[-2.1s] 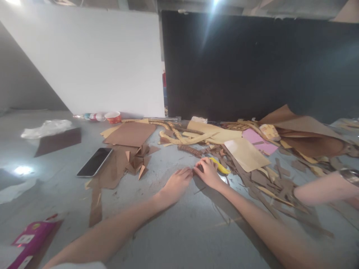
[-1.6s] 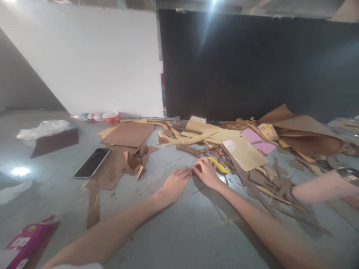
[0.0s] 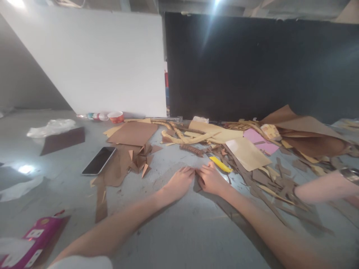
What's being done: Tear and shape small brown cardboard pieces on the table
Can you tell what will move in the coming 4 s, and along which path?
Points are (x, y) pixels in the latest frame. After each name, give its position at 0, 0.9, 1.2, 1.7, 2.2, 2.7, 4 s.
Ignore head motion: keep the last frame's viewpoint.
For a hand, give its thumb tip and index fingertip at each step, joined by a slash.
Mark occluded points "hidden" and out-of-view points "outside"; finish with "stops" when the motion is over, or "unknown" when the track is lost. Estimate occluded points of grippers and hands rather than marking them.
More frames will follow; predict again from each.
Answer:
small folded brown paper piece: (196, 172) (197, 175) (197, 176) (196, 175) (194, 172) (188, 163) (188, 159)
left hand: (189, 179)/(196, 175) (188, 180)/(196, 179) (186, 177)/(195, 175) (186, 176)/(193, 175) (185, 174)/(194, 173) (189, 160)/(189, 167) (187, 158)/(188, 164)
right hand: (200, 177)/(197, 175) (199, 182)/(201, 185) (200, 180)/(201, 183) (200, 180)/(202, 183) (196, 174)/(197, 177) (191, 160)/(196, 168) (193, 158)/(192, 161)

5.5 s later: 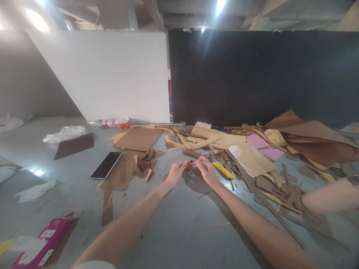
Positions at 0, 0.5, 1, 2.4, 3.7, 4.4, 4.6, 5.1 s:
small folded brown paper piece: (191, 165) (190, 166) (191, 165) (191, 168) (198, 158) stops
long chain of folded brown paper pieces: (194, 154) (194, 154) (194, 154) (194, 154) (194, 154) (185, 160) (182, 165) (183, 165)
left hand: (188, 161)/(193, 166) (190, 162)/(192, 166) (190, 162)/(191, 167) (195, 168)/(193, 176) (191, 164)/(192, 174) (185, 174)/(195, 167) (189, 170)/(193, 167) (190, 168)/(191, 163)
right hand: (197, 161)/(192, 166) (198, 162)/(194, 168) (194, 162)/(194, 168) (194, 164)/(195, 170) (198, 160)/(196, 160) (199, 159)/(199, 162) (198, 159)/(198, 161) (197, 161)/(196, 162)

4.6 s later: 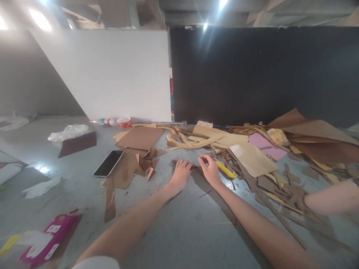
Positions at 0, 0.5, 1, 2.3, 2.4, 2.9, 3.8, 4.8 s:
left hand: (190, 169)/(194, 166) (191, 166)/(192, 162) (191, 167)/(193, 161) (188, 164)/(190, 158) (188, 164)/(190, 159) (190, 165)/(192, 161) stops
right hand: (200, 158)/(199, 160) (198, 160)/(197, 161) (198, 161)/(197, 160) (196, 163)/(194, 164) (196, 164)/(193, 165) (196, 163)/(195, 162) (196, 162)/(195, 163) (195, 164)/(194, 166)

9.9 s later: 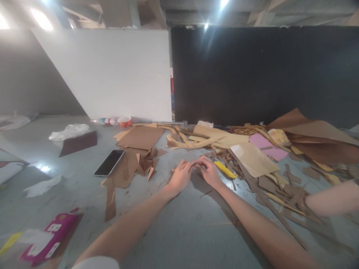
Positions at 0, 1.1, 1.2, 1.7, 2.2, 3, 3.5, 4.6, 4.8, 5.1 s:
long chain of folded brown paper pieces: (185, 167) (185, 166) (185, 166) (185, 166) (185, 166) (196, 157) stops
small folded brown paper piece: hidden hidden hidden hidden hidden (156, 151) hidden (190, 163) (190, 162) (191, 165)
left hand: (192, 167)/(198, 162) (191, 166)/(194, 159) (191, 166)/(194, 160) (192, 166)/(194, 162) (191, 167)/(194, 161) (161, 156)/(164, 150) unknown
right hand: (196, 164)/(196, 167) (196, 163)/(195, 159) (196, 163)/(194, 161) (196, 163)/(195, 165) (194, 165)/(192, 162) (202, 162)/(198, 156) (204, 163)/(200, 155) (196, 162)/(198, 166) stops

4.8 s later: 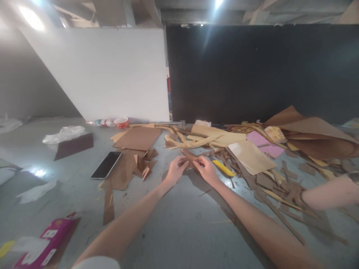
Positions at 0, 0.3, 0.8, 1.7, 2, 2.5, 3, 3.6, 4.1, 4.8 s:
left hand: (189, 161)/(188, 161) (192, 164)/(190, 169) (193, 165)/(191, 172) (189, 161)/(187, 166) (189, 161)/(187, 165) (192, 164)/(191, 159) (193, 165)/(191, 161) (192, 164)/(190, 165) (191, 163)/(192, 165) (190, 163)/(188, 170)
right hand: (194, 162)/(196, 165) (194, 162)/(196, 165) (196, 159)/(196, 165) (197, 161)/(193, 157) (192, 166)/(189, 165) (194, 162)/(194, 165) (194, 162)/(195, 160) stops

